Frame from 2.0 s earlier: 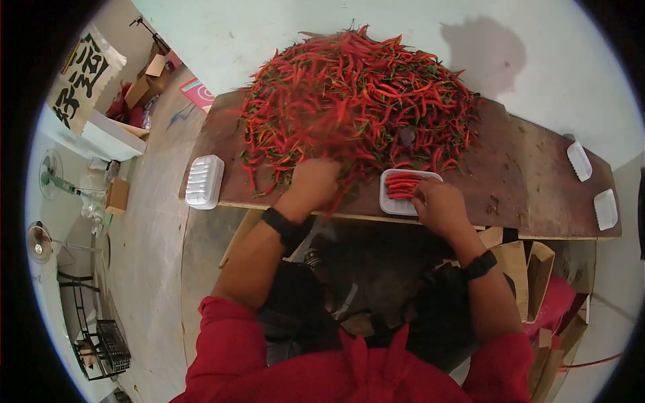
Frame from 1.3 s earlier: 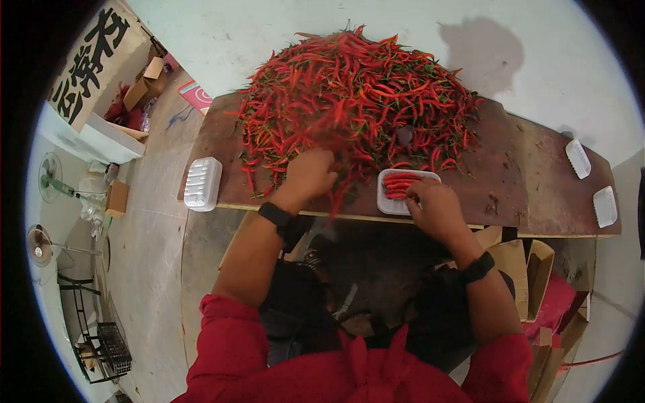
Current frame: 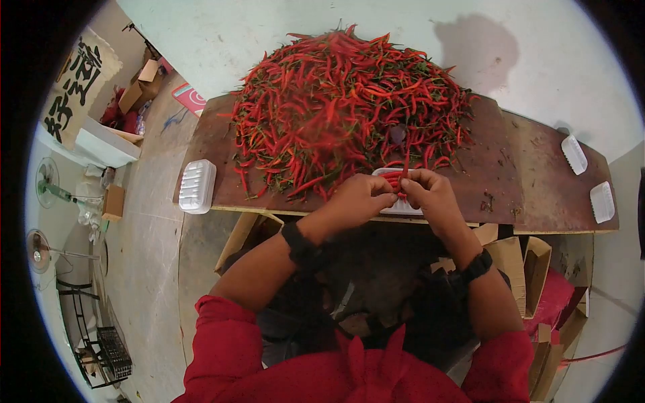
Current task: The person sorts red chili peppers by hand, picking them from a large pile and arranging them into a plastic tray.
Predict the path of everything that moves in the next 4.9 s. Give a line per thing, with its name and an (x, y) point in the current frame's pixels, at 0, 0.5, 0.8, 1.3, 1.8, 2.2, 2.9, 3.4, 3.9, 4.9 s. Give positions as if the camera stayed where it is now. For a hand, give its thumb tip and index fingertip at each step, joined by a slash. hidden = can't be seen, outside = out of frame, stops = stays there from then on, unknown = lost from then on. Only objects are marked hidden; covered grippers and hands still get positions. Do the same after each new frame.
red chili pepper: (405, 169) (390, 184) (401, 193) (401, 194) (405, 193) (397, 195) (397, 195) (397, 195) (397, 195) hidden
left hand: (393, 198)/(390, 201) (393, 199)/(390, 205) (387, 208)/(381, 203) (388, 199)/(386, 192) (392, 197)/(388, 190) (387, 190)/(383, 184) (316, 184)/(317, 177) (310, 176)/(310, 170) (314, 164)/(316, 147) (358, 213)/(363, 204)
right hand: (404, 183)/(397, 180) (394, 196)/(396, 185) (417, 195)/(419, 187) (416, 200)/(416, 196) (417, 198)/(417, 192) (424, 192)/(426, 185) (421, 197)/(422, 193) (417, 196)/(420, 193) (408, 194)/(411, 189) (379, 201)/(379, 199)

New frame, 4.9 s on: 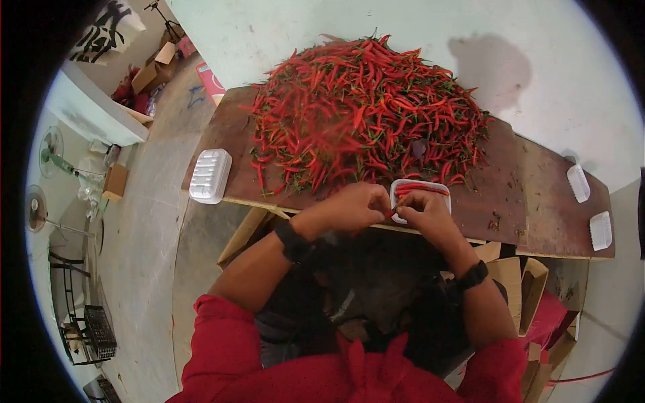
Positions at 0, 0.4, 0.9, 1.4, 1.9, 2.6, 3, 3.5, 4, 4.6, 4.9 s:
red chili pepper: (389, 213) (370, 241) (408, 205) (422, 210) (420, 212) (421, 210) (420, 211) (411, 210) (411, 210) hidden hidden
left hand: (380, 221)/(385, 213) (387, 222)/(392, 212) (399, 204)/(398, 195) (414, 216)/(411, 208) (405, 215)/(407, 208) (407, 209)/(409, 205) (406, 206)/(406, 202) (339, 191)/(346, 187) (352, 170)/(350, 160) (410, 211)/(400, 208) (407, 219)/(403, 215)
right hand: (400, 211)/(399, 209) (402, 214)/(407, 209) (421, 217)/(425, 209) (434, 216)/(435, 213) (433, 216)/(431, 213) (430, 212)/(432, 210) (431, 215)/(433, 211) (432, 209)/(435, 205) (425, 209)/(427, 205) (406, 216)/(406, 210) (417, 207)/(419, 203)

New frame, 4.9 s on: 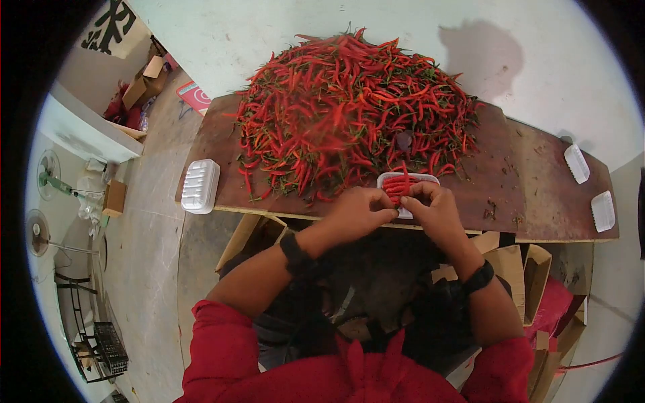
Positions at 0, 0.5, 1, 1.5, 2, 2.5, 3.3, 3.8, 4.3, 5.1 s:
red chili pepper: (406, 178) (407, 181) (408, 179) (405, 205) (405, 206) (404, 206) (402, 206) (404, 207) (409, 207) (409, 206)
left hand: (393, 215)/(389, 210) (394, 216)/(391, 210) (394, 284)/(389, 273) (385, 227)/(385, 224) (375, 193)/(374, 188) (381, 200)/(383, 191) (378, 193)/(380, 186) (382, 214)/(380, 208) (398, 209)/(395, 200) (395, 206)/(395, 200)
right hand: (402, 202)/(405, 197) (405, 198)/(406, 200) (411, 194)/(412, 197) (430, 211)/(429, 208) (431, 213)/(429, 209) (428, 213)/(428, 210) (426, 214)/(426, 209) (427, 214)/(426, 210) (426, 213)/(426, 208) (426, 211)/(427, 204)

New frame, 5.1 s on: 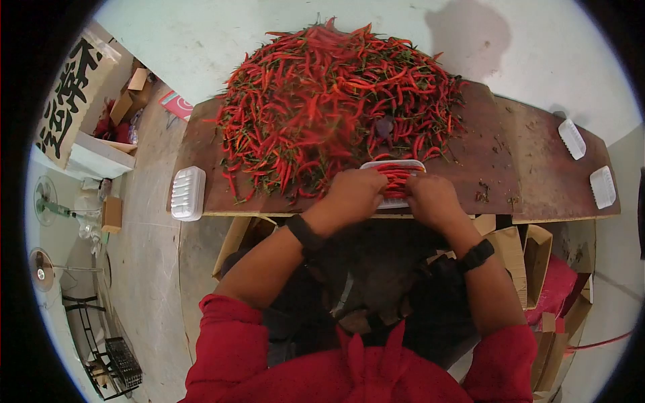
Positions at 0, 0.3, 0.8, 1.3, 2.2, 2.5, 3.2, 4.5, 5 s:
red chili pepper: hidden hidden hidden hidden hidden hidden (315, 208) (386, 194) (389, 194)
left hand: (378, 196)/(378, 190) (343, 170)/(341, 164) (302, 172)/(301, 163) (297, 161)/(292, 153) (360, 210)/(361, 202) (360, 225)/(365, 218) (324, 188)/(329, 185) (377, 204)/(378, 195) (377, 199)/(377, 193)
right hand: (413, 198)/(413, 191) (414, 197)/(415, 190) (395, 197)/(397, 192) (369, 193)/(369, 185) (381, 212)/(375, 206) (385, 225)/(375, 220) (391, 260)/(396, 256) (398, 200)/(399, 196) (400, 197)/(402, 191)

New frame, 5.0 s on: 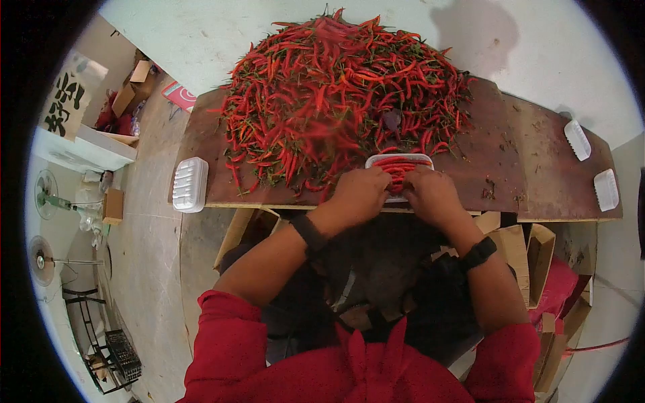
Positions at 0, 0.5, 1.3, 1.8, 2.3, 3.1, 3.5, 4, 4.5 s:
red chili pepper: hidden hidden hidden (336, 163) (393, 193) (572, 250) hidden hidden hidden
red chili pepper: hidden hidden hidden hidden hidden hidden hidden (366, 210) (394, 189)
left hand: (384, 193)/(384, 187) (385, 189)/(385, 185) (320, 200)/(318, 193) (328, 179)/(320, 171) (381, 200)/(380, 189) (323, 134)/(323, 128) (344, 133)/(343, 131) (379, 190)/(379, 192) (388, 196)/(388, 189)
right hand: (407, 191)/(410, 186) (407, 191)/(410, 186) (405, 187)/(408, 184) (398, 189)/(400, 182) (401, 182)/(399, 182) (583, 240)/(585, 239) (509, 203)/(502, 193) (379, 199)/(377, 195) (401, 184)/(398, 186)

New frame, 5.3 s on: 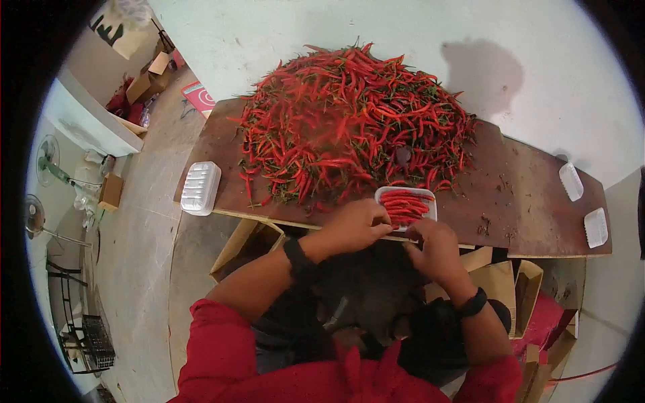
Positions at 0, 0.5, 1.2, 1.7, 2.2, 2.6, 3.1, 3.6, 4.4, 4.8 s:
red chili pepper: (399, 238) (411, 220) (410, 223) (458, 237) hidden hidden hidden hidden hidden hidden
red chili pepper: hidden hidden hidden hidden hidden hidden (379, 200) (390, 212) (409, 223) (407, 219)
left hand: (389, 230)/(384, 224) (395, 223)/(394, 216) (398, 223)/(397, 218) (379, 193)/(374, 188) (339, 172)/(338, 157) (332, 170)/(333, 161) (373, 208)/(377, 198) (380, 223)/(382, 218) (399, 231)/(402, 227) (392, 215)/(394, 206)
right hand: (410, 243)/(411, 232) (427, 227)/(426, 222) (418, 231)/(418, 225) (467, 249)/(470, 244) (459, 265)/(468, 263) (417, 249)/(422, 236) (395, 199)/(390, 195) (398, 205)/(398, 207) (413, 232)/(413, 221) (424, 224)/(424, 218)

